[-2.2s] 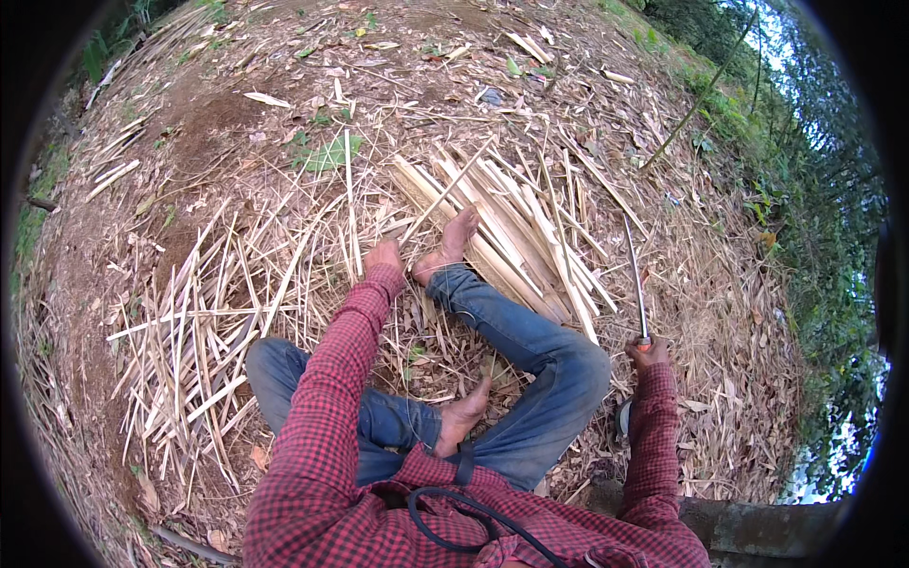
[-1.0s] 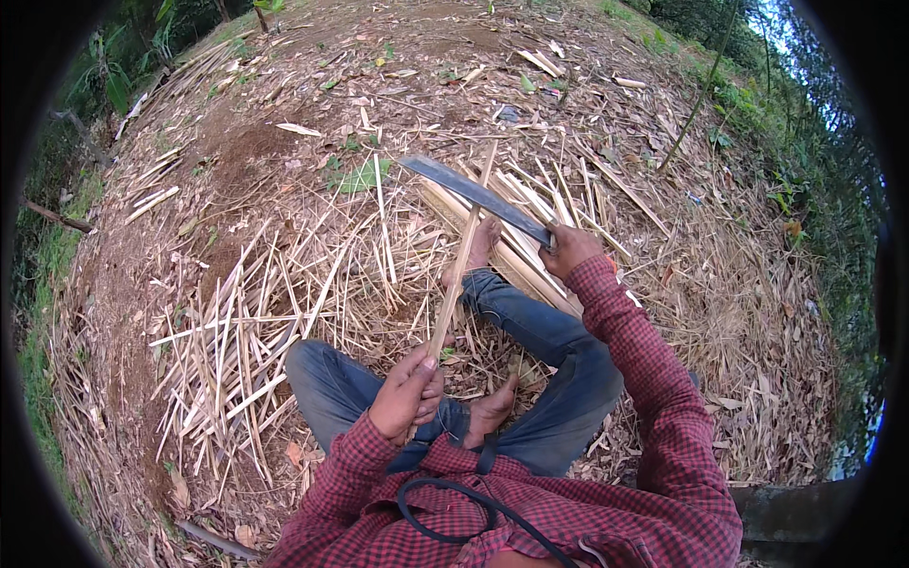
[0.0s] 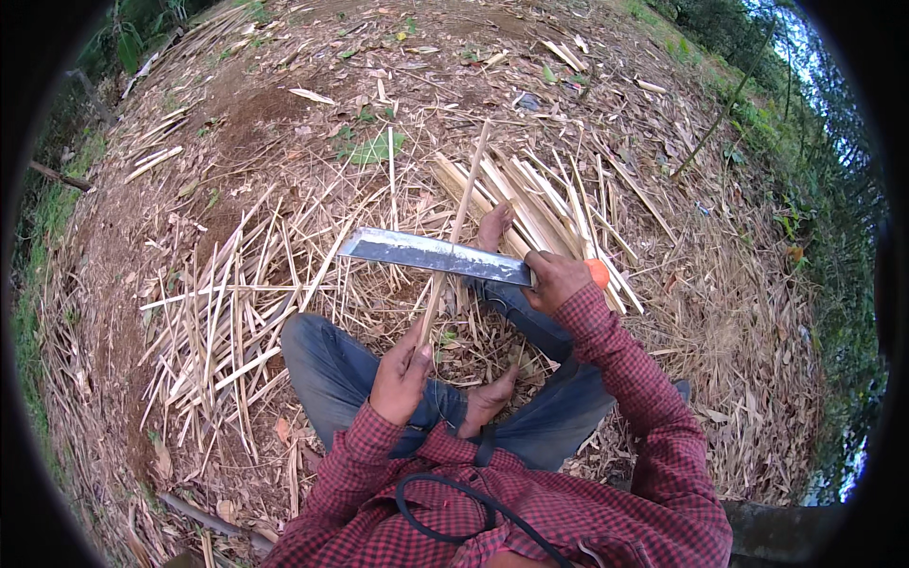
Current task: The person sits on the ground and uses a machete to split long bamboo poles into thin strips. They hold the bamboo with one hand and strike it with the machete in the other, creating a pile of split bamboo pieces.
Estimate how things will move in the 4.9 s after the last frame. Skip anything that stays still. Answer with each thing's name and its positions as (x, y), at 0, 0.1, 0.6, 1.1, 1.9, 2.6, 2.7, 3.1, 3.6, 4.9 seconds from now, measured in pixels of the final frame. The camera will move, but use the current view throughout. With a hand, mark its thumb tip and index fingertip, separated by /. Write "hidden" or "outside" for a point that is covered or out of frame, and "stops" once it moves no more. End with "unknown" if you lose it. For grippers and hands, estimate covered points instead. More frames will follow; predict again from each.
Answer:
machete with orange handle: (447, 258) (437, 253) (478, 206) (470, 217) (420, 285) (551, 146) (547, 147) (440, 259) (472, 227) (495, 239)
thin bamboo strip: (452, 241) (447, 234) (454, 263) (405, 272) (435, 267) (454, 282) (434, 283) (440, 284) (456, 285) (385, 208)
left hand: (429, 352)/(427, 320) (430, 345)/(425, 311) (425, 372)/(422, 339) (390, 362)/(401, 342) (409, 378)/(429, 371) (399, 418)/(421, 408) (394, 414)/(418, 407) (409, 383)/(438, 392) (405, 402)/(432, 414) (440, 298)/(455, 287)
right hand: (524, 295)/(531, 273) (522, 297)/(529, 277) (546, 251)/(554, 233) (537, 272)/(547, 256) (511, 304)/(511, 278) (584, 219)/(595, 208) (582, 225)/(592, 214) (528, 280)/(533, 258) (557, 246)/(562, 226) (472, 334)/(485, 329)

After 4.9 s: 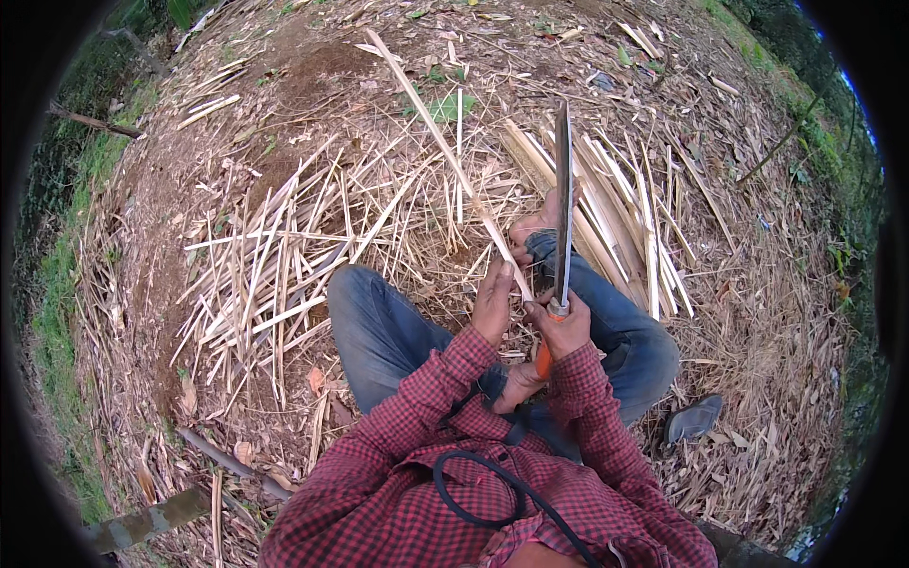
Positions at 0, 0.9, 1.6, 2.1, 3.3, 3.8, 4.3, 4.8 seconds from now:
machete with orange handle: (564, 213) (567, 186) (544, 197) (487, 228) (544, 174) (543, 181) (663, 131) (512, 186)
thin bamboo strip: (454, 166) (467, 226) (493, 267) (513, 221) (531, 236) (542, 242) (484, 228) (500, 226)
left hand: (501, 265)/(517, 256) (434, 279)/(438, 293) (460, 324)/(464, 339) (475, 297)/(480, 314) (487, 306)/(488, 326) (483, 328)/(484, 348) (442, 321)/(446, 338) (454, 313)/(454, 316)
right hand: (528, 307)/(541, 305) (613, 270)/(627, 258) (602, 261)/(608, 249) (572, 272)/(573, 250) (607, 239)/(615, 222) (623, 225)/(629, 205) (674, 212)/(682, 199) (586, 245)/(594, 230)

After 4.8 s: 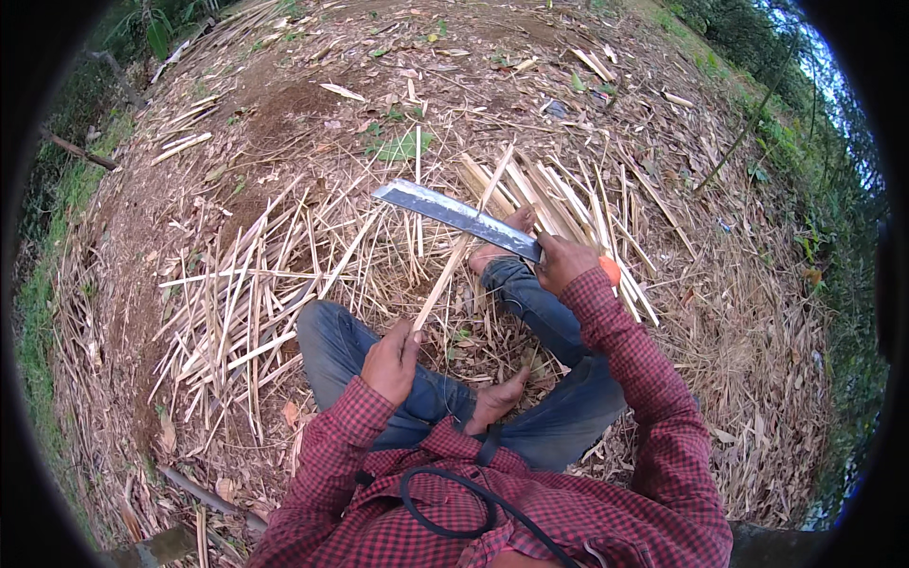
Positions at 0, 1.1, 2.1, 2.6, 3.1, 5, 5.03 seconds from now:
machete with orange handle: (466, 220) (516, 175) (416, 249) (439, 213) (418, 259) (595, 235) (596, 235)
thin bamboo strip: (454, 258) (354, 264) (407, 277) (420, 278) (404, 269) hidden hidden
left hand: (416, 343)/(416, 346) (355, 367)/(361, 372) (398, 343)/(403, 355) (394, 367)/(400, 380) (378, 350)/(385, 349) (418, 254)/(409, 249) (420, 252)/(414, 249)
right hand: (539, 270)/(546, 255) (550, 242)/(557, 229) (492, 285)/(494, 264) (509, 252)/(516, 235) (507, 298)/(505, 272) (609, 296)/(621, 287) (609, 296)/(621, 288)

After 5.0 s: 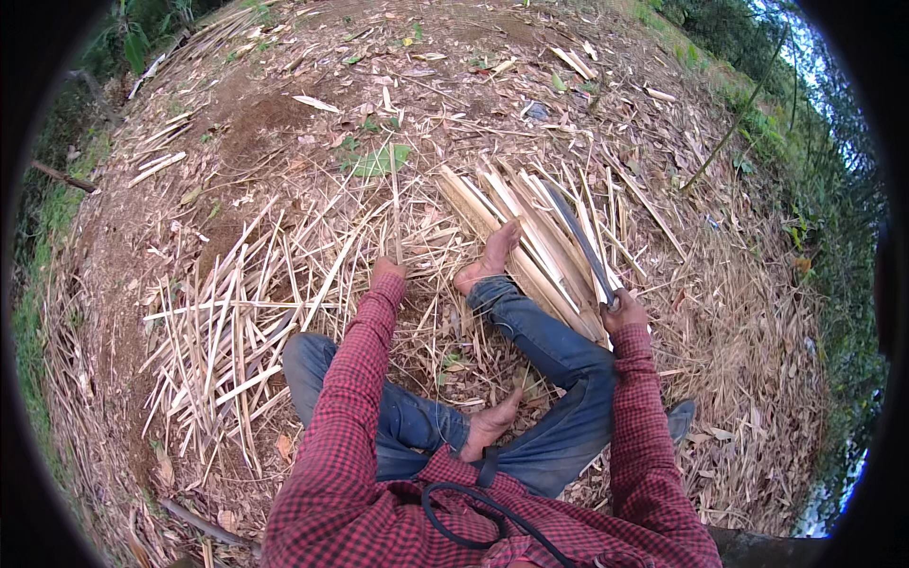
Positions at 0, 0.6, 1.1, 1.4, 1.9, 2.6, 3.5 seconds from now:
machete with orange handle: (584, 241) (547, 248) (446, 226) (445, 257) (502, 153) (587, 134) (505, 189)
pale bamboo strip: (395, 204) (401, 204) (471, 215) (469, 242) (430, 296) (423, 299) (474, 320)
left hand: (401, 269)/(393, 265) (394, 270)/(404, 276) (427, 322)/(435, 343) (418, 364)/(422, 393) (387, 424)/(396, 448) (383, 441)/(391, 464) (405, 436)/(411, 460)
right hand: (600, 305)/(612, 295) (585, 307)/(596, 296) (529, 282)/(539, 262) (543, 271)/(543, 252) (575, 229)/(581, 209) (612, 221)/(620, 209) (576, 244)/(582, 226)

